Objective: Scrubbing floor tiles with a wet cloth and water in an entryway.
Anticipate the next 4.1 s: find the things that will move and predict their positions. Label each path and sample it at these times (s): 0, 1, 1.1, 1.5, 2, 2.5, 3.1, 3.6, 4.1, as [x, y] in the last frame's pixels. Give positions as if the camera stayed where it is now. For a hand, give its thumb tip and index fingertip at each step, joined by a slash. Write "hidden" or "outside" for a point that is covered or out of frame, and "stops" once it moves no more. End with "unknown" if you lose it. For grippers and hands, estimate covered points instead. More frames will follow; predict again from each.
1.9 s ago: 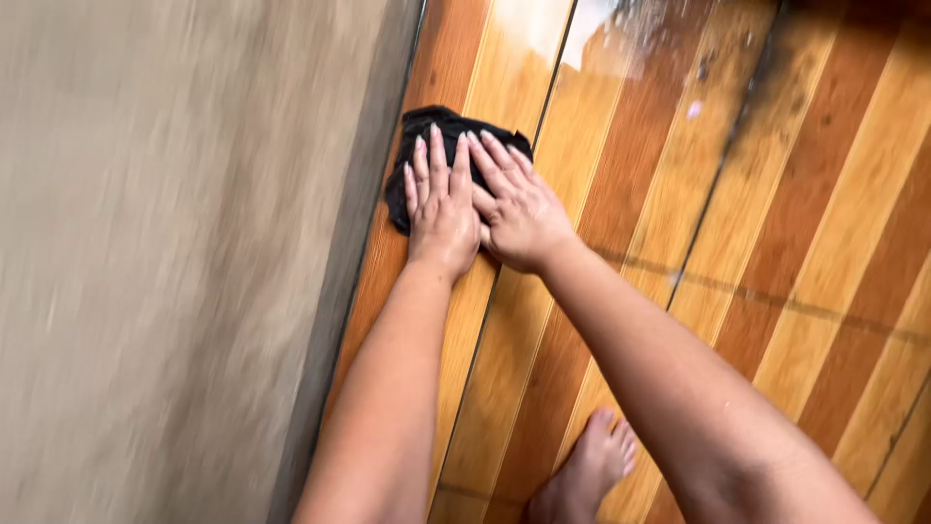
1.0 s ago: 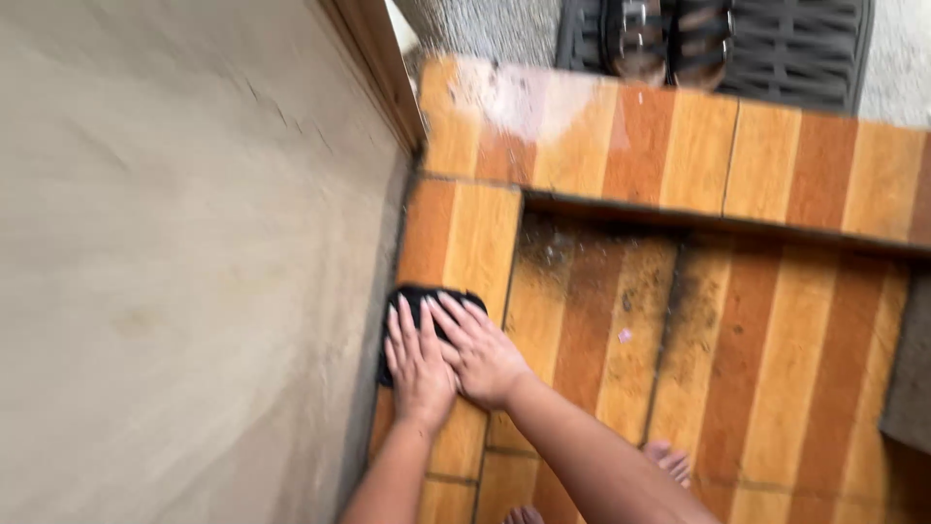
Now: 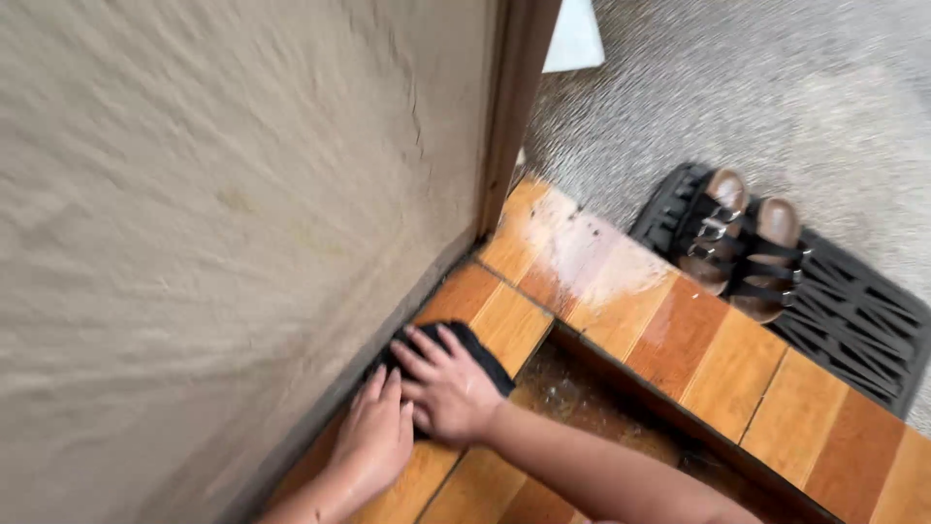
black cleaning cloth: [441, 373] [599, 221] [601, 205] [548, 206] [599, 181] [766, 298] outside [683, 313] outside
left hand: [405, 398]/[387, 363] [455, 362]/[435, 324] [471, 355]/[453, 314] [527, 312]/[508, 271] [530, 327]/[516, 270] [561, 308]/[525, 264] [559, 310]/[521, 267] [556, 312]/[524, 265] [649, 333]/[635, 281]
right hand: [405, 413]/[393, 380] [576, 242]/[575, 212] [587, 223]/[592, 198] [537, 215]/[527, 188] [593, 201]/[593, 168] [722, 275]/[747, 261] outside [652, 329]/[674, 288] outside

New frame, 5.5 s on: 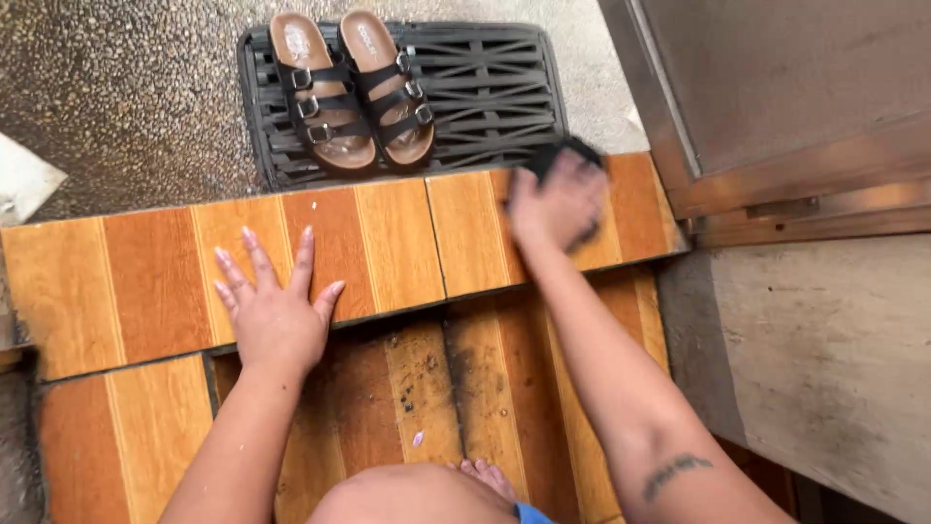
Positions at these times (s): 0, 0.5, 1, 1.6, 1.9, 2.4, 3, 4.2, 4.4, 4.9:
black cleaning cloth: [564, 180] [561, 159] [520, 222] [176, 396] outside [223, 470] outside outside outside outside
left hand: [338, 286]/[305, 231] [335, 285]/[299, 227] [274, 290]/[212, 238] [28, 384]/outside [6, 477]/outside outside outside outside outside outside
right hand: [524, 173]/[578, 153] [517, 168]/[537, 160] [521, 249]/[523, 211] [223, 400]/[165, 390] outside [237, 481]/[186, 469] outside outside outside outside

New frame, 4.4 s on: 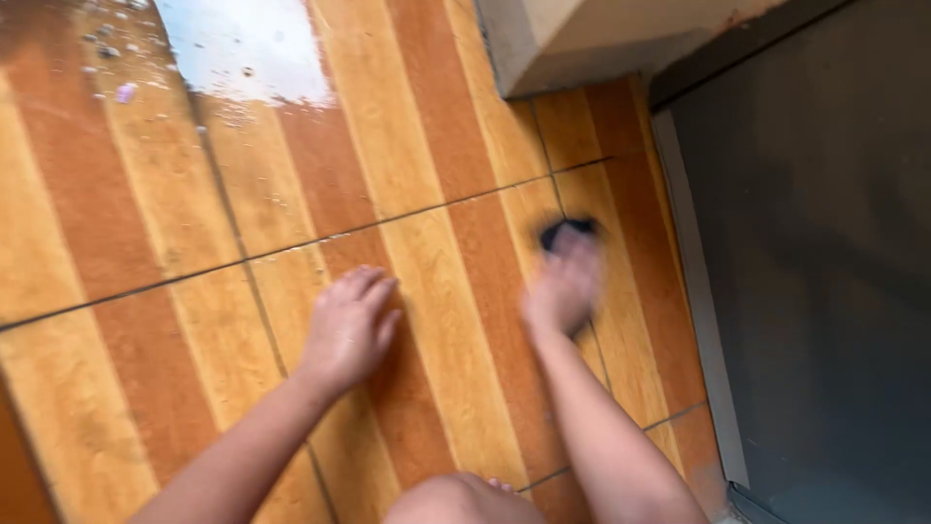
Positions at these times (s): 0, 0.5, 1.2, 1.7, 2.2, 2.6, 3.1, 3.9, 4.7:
black cleaning cloth: [570, 255] [580, 270] [682, 308] [693, 476] [618, 383] [735, 493] [656, 312] [711, 503] [719, 463]
left hand: [392, 314]/[388, 281] [506, 309]/[490, 242] [487, 281]/[497, 234] [504, 291]/[516, 240] [507, 301]/[515, 243] [497, 288]/[506, 246] [516, 288]/[520, 236] [532, 298]/[538, 245] [609, 387]/[634, 364]
right hand: [548, 258]/[583, 239] [570, 275]/[589, 245] [637, 310]/[673, 298] [704, 471]/[705, 459] [586, 384]/[627, 369] [736, 501]/[727, 494] [647, 344]/[666, 331] [726, 496]/[733, 519] [728, 479]/[751, 481]

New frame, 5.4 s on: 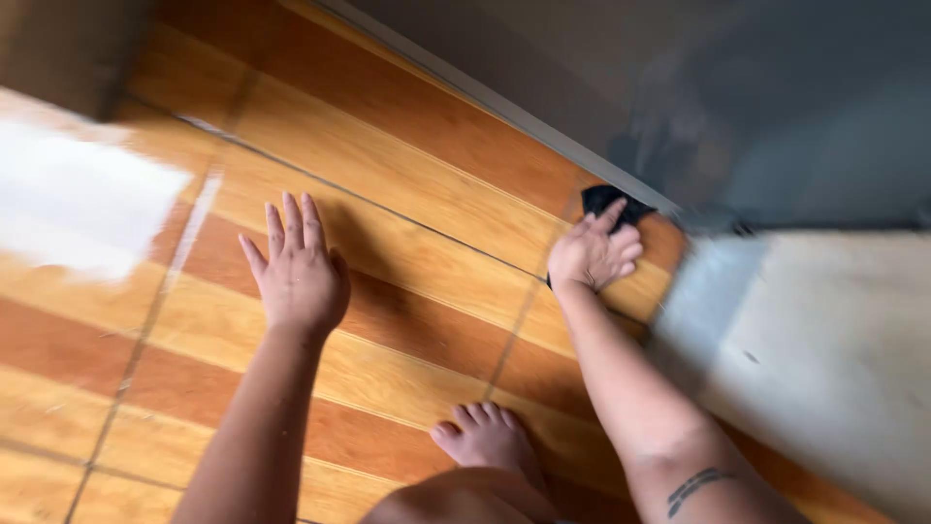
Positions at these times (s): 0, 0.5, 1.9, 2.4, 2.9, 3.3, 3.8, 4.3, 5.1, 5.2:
black cleaning cloth: [607, 218] [393, 113] [97, 251] outside [551, 329] [191, 354] [431, 424] [134, 407] outside [253, 516]
left hand: [336, 250]/[310, 193] [210, 243]/[160, 205] [41, 360]/outside [29, 424]/outside [251, 452]/[209, 411] [116, 472]/[52, 437] outside/[360, 487] [220, 475]/[173, 439] outside outside
right hand: [579, 211]/[616, 195] [373, 117]/[399, 102] [123, 261]/[111, 259] [9, 438]/outside [539, 311]/[547, 295] [216, 370]/[176, 337] [443, 458]/[425, 398] [170, 417]/[108, 376] outside/[316, 505] outside/[220, 501]

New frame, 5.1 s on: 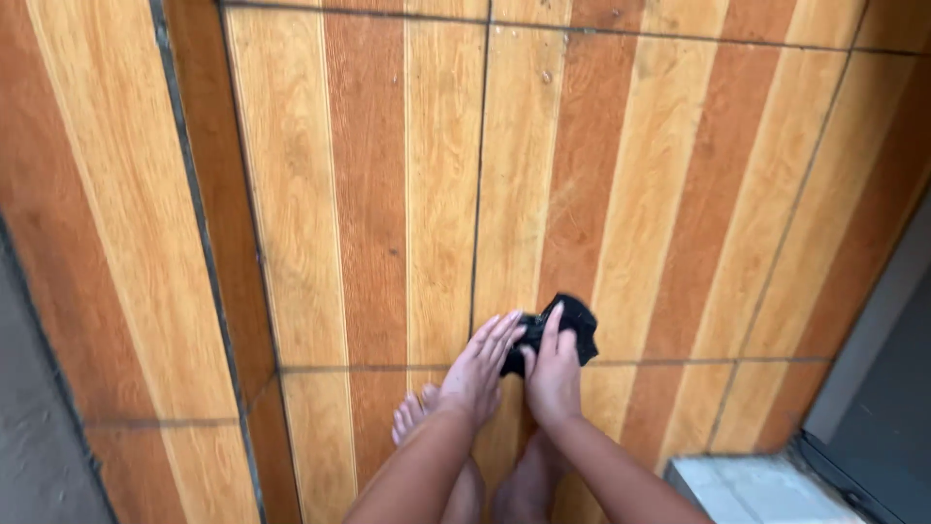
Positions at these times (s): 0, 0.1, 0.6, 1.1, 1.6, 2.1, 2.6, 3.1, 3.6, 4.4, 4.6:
black cleaning cloth: [553, 335] [546, 257] [454, 160] [291, 451] [357, 229] [268, 490] [274, 422] [255, 152] hidden hidden hidden
left hand: [499, 375]/[517, 324] [505, 305]/[504, 248] [417, 207]/[408, 119] [294, 477]/[281, 436] [339, 242]/[341, 217] [288, 495]/[274, 484] [289, 447]/[269, 432] [275, 164]/[266, 141] unknown
right hand: [527, 350]/[560, 305] [519, 269]/[548, 219] [451, 189]/[458, 128] [302, 504]/[291, 462] [392, 221]/[381, 206] [297, 504]/[292, 492] [284, 450]/[269, 439] [291, 178]/[273, 159] outside unknown

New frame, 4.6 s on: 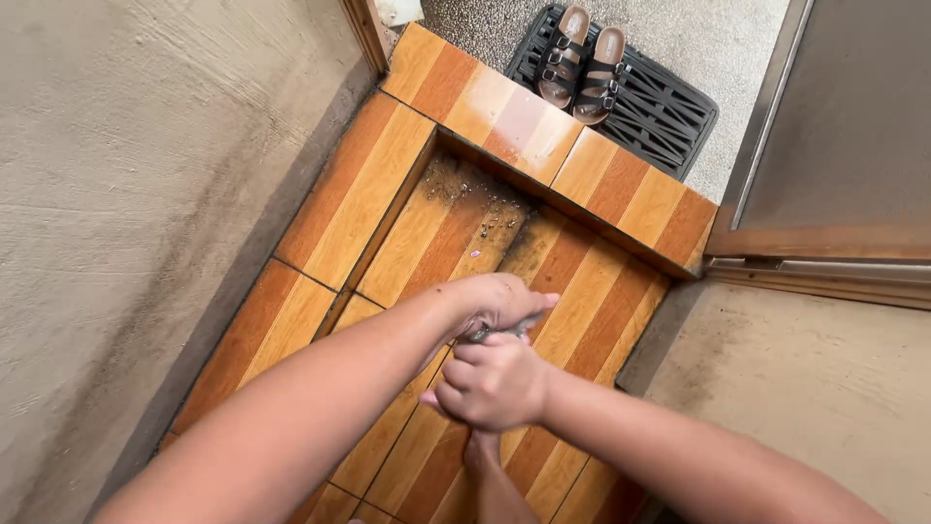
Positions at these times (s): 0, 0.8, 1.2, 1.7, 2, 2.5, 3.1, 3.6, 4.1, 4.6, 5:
black cleaning cloth: [495, 333] [364, 394] [294, 427] outside outside outside outside outside outside outside outside
left hand: [561, 294]/[528, 320] [490, 264]/[476, 271] [264, 371]/[310, 369] outside outside outside outside outside outside outside outside
right hand: [430, 397]/[462, 389] [435, 414]/[428, 396] [302, 483]/[292, 462] outside outside outside outside outside outside outside outside

